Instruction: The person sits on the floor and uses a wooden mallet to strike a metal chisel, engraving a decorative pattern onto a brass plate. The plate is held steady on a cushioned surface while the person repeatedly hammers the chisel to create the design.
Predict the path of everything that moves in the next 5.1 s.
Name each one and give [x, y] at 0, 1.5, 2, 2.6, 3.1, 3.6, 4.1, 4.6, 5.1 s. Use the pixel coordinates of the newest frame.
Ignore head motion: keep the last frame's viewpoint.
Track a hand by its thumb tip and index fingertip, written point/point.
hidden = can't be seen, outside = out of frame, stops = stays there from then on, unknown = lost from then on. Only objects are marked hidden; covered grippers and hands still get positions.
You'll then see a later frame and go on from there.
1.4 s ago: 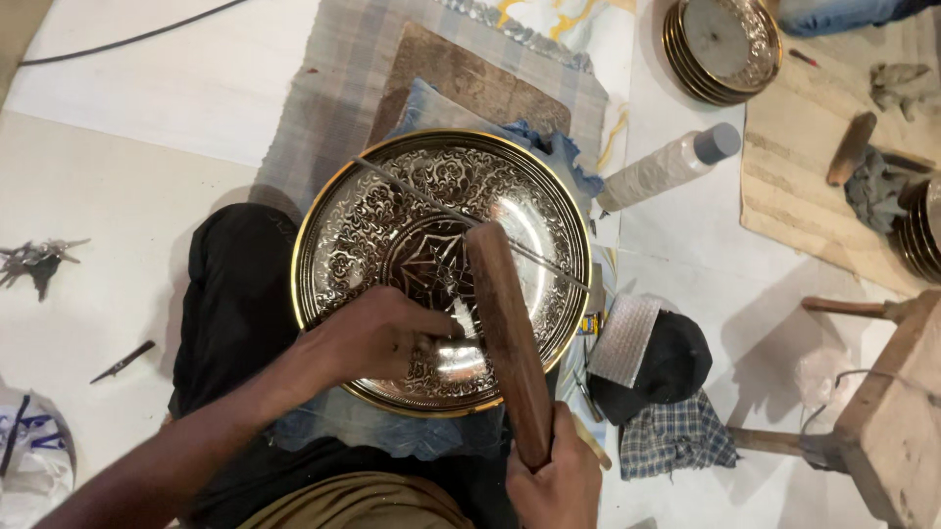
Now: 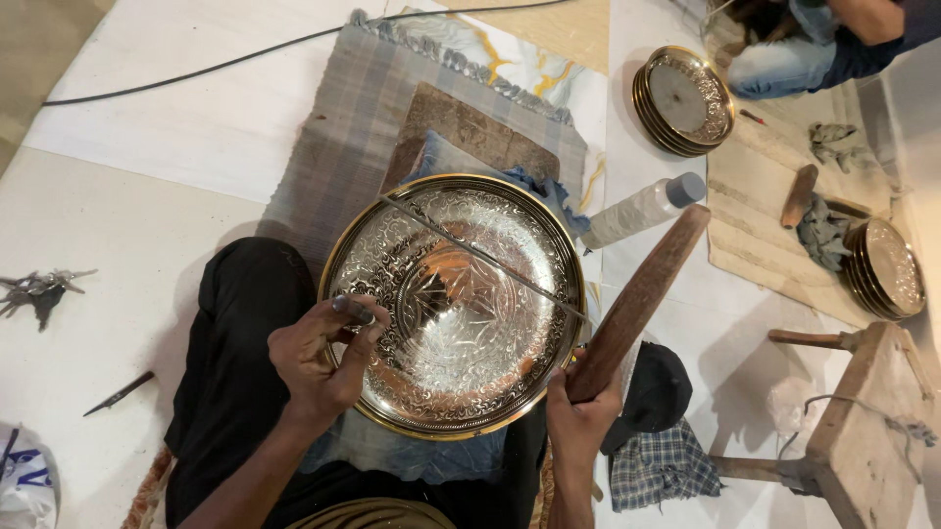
wooden mallet stick: [638, 304] [630, 312] [596, 361] [590, 368] [534, 359] [456, 333] [429, 333] [419, 335] [417, 332]
metal engraving chisel: [353, 310] [195, 314] [304, 317] [408, 346] [419, 353] [422, 362] hidden hidden hidden
left hand: [383, 311]/[379, 292] [226, 313]/[216, 297] [339, 343]/[330, 313] [392, 375]/[415, 338] [395, 391]/[420, 351] [394, 389]/[416, 353] [397, 397]/[417, 366] [399, 398]/[420, 360] [395, 406]/[418, 352]
right hand: [559, 368]/[579, 353] [550, 374]/[568, 360] [523, 404]/[542, 396] [520, 408]/[538, 401] [498, 418]/[521, 416] [512, 423]/[520, 375] [529, 417]/[527, 371] stops

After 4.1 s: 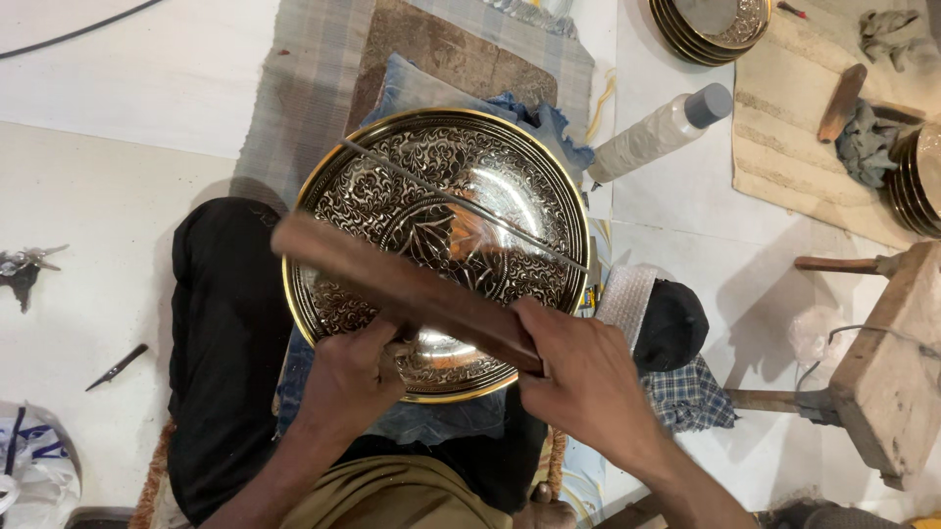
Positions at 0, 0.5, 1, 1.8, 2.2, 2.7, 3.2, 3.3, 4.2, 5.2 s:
wooden mallet stick: [412, 294] [402, 296] [401, 292] [434, 256] [446, 258] [430, 269] [451, 223] [410, 274] [405, 285] [457, 278]
left hand: [392, 358]/[409, 325] [392, 359]/[411, 320] [390, 367]/[409, 311] [391, 368]/[416, 314] [391, 372]/[417, 313] [386, 351]/[414, 308] [382, 350]/[412, 308] [386, 349]/[412, 307] [390, 342]/[406, 315] [396, 348]/[430, 310]
right hand: [526, 376]/[522, 328] [522, 376]/[517, 331] [520, 376]/[519, 330] [512, 378]/[515, 329] [517, 377]/[516, 330] [512, 371]/[505, 329] [524, 352]/[528, 306] [525, 354]/[533, 311] [525, 370]/[519, 320] [503, 373]/[518, 328]

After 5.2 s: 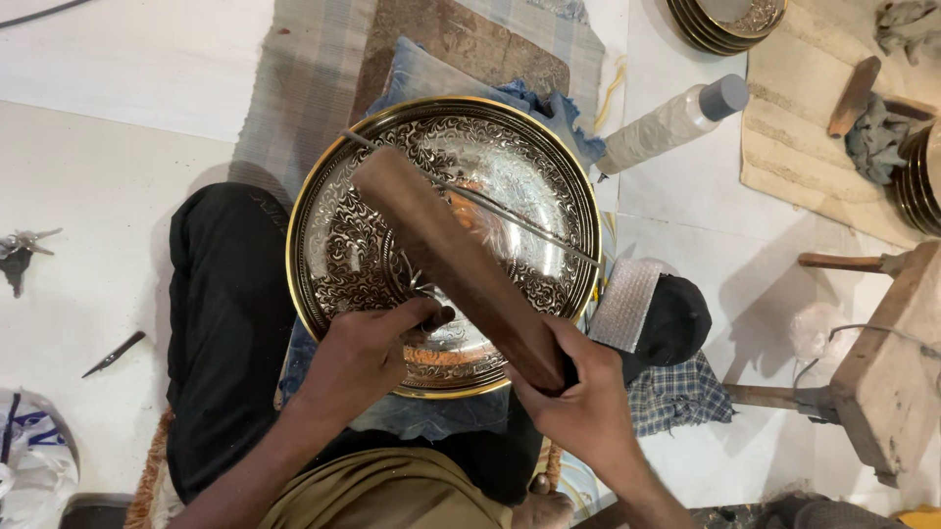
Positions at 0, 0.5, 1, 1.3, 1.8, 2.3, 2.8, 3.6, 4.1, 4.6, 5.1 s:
wooden mallet stick: [463, 272] [426, 294] [430, 286] [451, 261] [492, 243] [439, 289] [476, 276] [490, 243] [621, 279] [551, 365] [524, 317]
metal engraving chisel: [437, 317] [438, 318] [440, 319] [441, 320] [444, 319] [449, 320] [454, 320] [449, 316] [422, 294] [469, 329] [463, 330]
left hand: [399, 341]/[435, 304] [400, 345]/[431, 311] [399, 349]/[437, 301] [403, 354]/[435, 304] [399, 348]/[436, 300] [401, 343]/[440, 305] [408, 345]/[449, 307] [406, 337]/[440, 295] [397, 312]/[429, 279] [424, 323]/[480, 317] [422, 338]/[487, 313]
right hand: [509, 370]/[525, 325] [535, 385]/[542, 338] [531, 384]/[536, 341] [533, 380]/[538, 325] [526, 369]/[539, 336] [532, 381]/[538, 332] [535, 381]/[541, 340] [535, 362]/[549, 316] [517, 387]/[541, 355] [491, 443]/[518, 415] [536, 401]/[558, 378]

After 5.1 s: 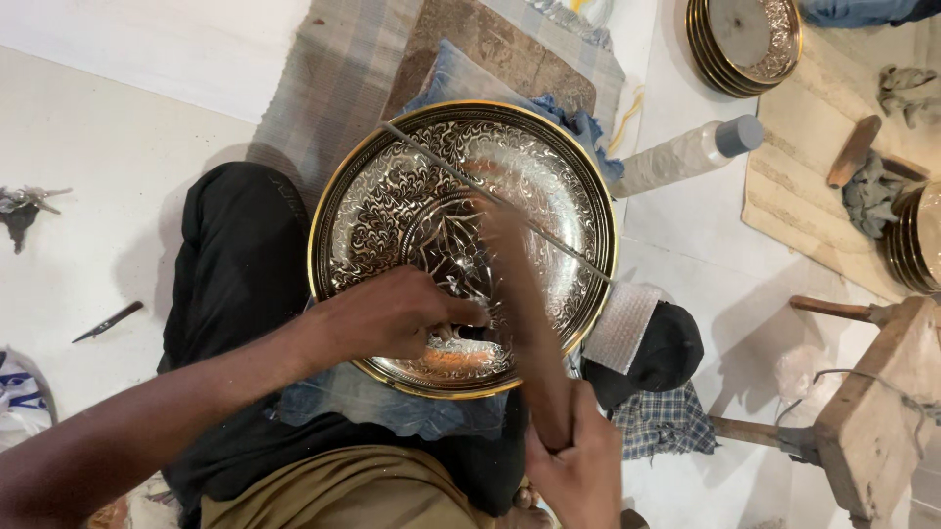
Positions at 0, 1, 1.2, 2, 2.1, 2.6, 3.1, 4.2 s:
wooden mallet stick: [528, 326] [596, 345] [589, 340] [515, 337] [564, 362] [507, 341] [591, 366] [559, 402]
left hand: [429, 335]/[495, 318] [427, 333]/[491, 324] [422, 328]/[483, 326] [420, 327]/[487, 326] [424, 332]/[494, 326] [415, 320]/[487, 330] [426, 331]/[488, 328] [422, 336]/[491, 328]
right hand: [532, 411]/[557, 390] [522, 415]/[550, 382] [526, 413]/[552, 384] [506, 415]/[531, 384] [513, 410]/[542, 382] [503, 420]/[534, 392] [503, 421]/[529, 401] [519, 412]/[549, 398]

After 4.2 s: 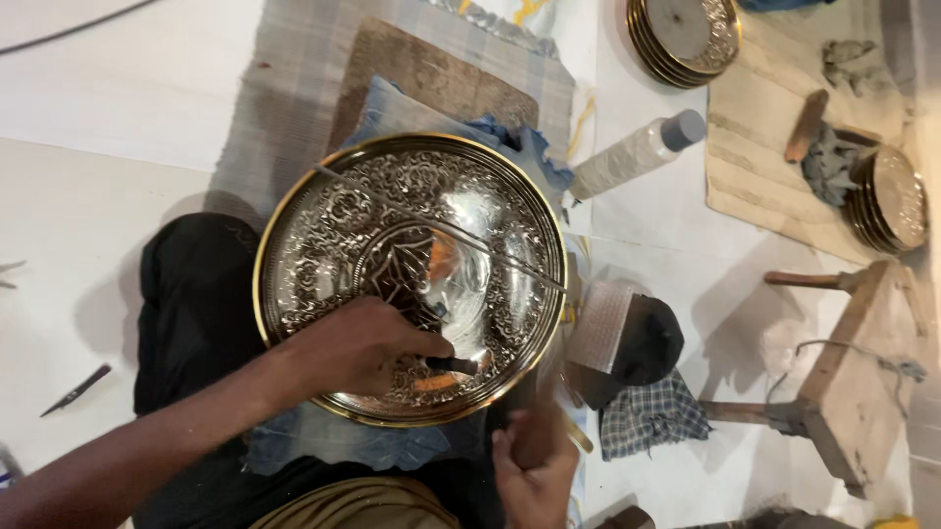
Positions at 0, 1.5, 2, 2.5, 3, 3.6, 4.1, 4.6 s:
wooden mallet stick: [541, 411] [627, 291] [579, 329] [635, 302] [576, 356] [518, 334] [417, 305] [361, 310]
metal engraving chisel: [450, 364] [302, 251] [305, 224] [324, 333] [304, 315] [380, 354] [380, 358] [376, 362]
left hand: [390, 366]/[459, 349] [325, 261]/[310, 223] [320, 237]/[306, 204] [345, 364]/[331, 319] [327, 333]/[324, 302] [362, 406]/[381, 342] [360, 388]/[374, 342] [360, 393]/[369, 340]
right hand: [503, 427]/[531, 408] [534, 357]/[549, 348] [502, 388]/[518, 380] [531, 362]/[548, 355] [505, 383]/[522, 380] [472, 450]/[489, 411] [472, 403]/[479, 358] [504, 397]/[491, 346]

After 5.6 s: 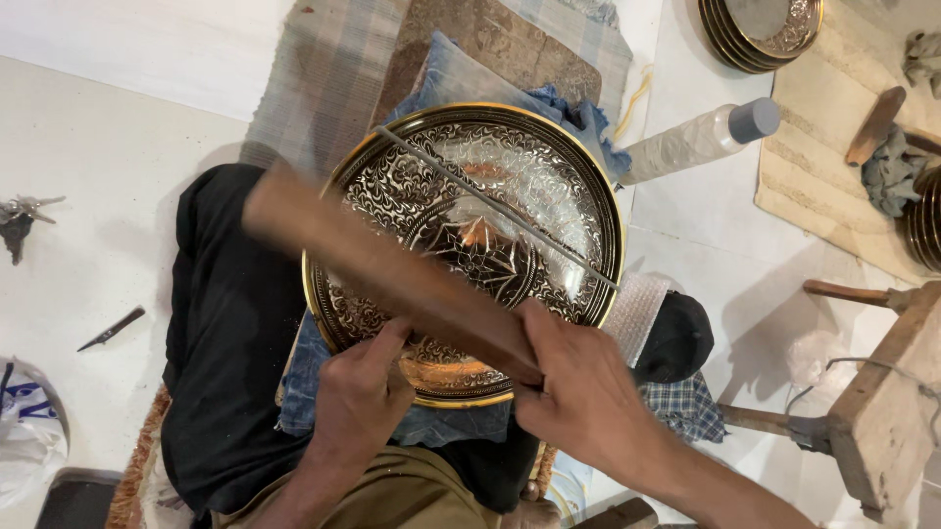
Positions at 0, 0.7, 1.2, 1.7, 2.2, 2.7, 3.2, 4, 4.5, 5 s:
wooden mallet stick: [394, 276] [416, 302] [424, 278] [453, 272] [477, 216] [435, 215] [420, 224] [475, 273] [489, 257] [443, 280]
metal engraving chisel: hidden hidden [423, 329] [441, 320] [438, 319] [428, 314] [410, 324] [450, 323] [451, 329] [442, 330]
left hand: [389, 364]/[405, 310] [397, 369]/[412, 319] [394, 368]/[416, 314] [398, 358]/[430, 308] [398, 360]/[423, 308] [396, 361]/[419, 303] [390, 342]/[403, 302] [405, 349]/[445, 308] stops
right hand: [533, 383]/[527, 330] [543, 384]/[542, 335] [542, 389]/[539, 333] [502, 383]/[504, 340] [541, 372]/[549, 326] [527, 362]/[536, 314] [524, 340]/[523, 291] [482, 395]/[506, 350] [504, 378]/[527, 330] [531, 394]/[531, 341]

